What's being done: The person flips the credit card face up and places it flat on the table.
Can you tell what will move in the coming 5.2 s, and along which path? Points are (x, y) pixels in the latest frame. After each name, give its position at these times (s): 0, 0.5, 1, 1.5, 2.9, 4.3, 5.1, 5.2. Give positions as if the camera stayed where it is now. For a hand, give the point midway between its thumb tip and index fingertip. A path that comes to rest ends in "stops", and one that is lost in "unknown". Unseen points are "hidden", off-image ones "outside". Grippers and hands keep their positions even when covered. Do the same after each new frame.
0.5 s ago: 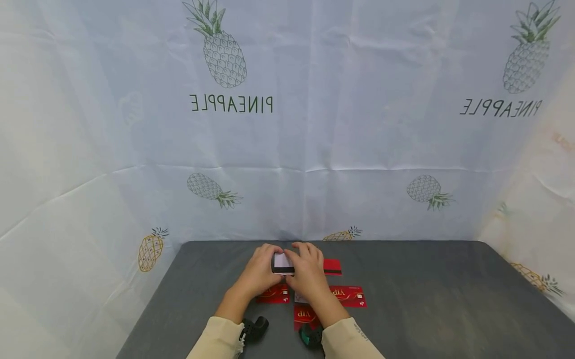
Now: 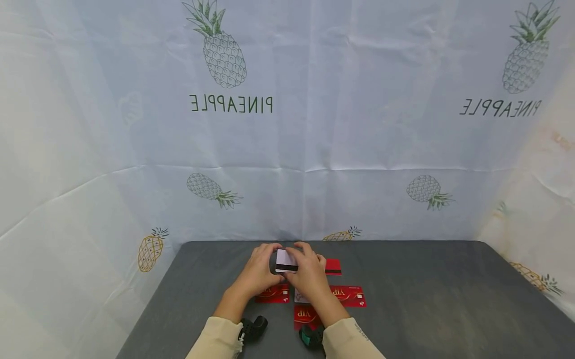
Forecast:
pale pink floral card with black stripe: (286, 260) (282, 262) (282, 264) (280, 264) (278, 272) (273, 273) stops
left hand: (282, 265) (282, 266) (279, 266) (270, 267) (268, 274) (279, 273) (306, 277) (306, 277)
right hand: (285, 264) (280, 266) (278, 266) (286, 267) (289, 275) (337, 272) (332, 276) (331, 276)

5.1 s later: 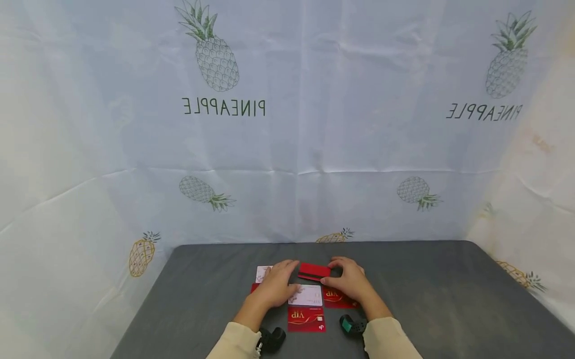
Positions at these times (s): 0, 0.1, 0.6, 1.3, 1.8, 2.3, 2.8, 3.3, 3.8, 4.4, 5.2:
right hand: (325, 276) (324, 277) (317, 278) (310, 279) (307, 279) (308, 270) (306, 272) (312, 273) (311, 268) (313, 274) (315, 275)

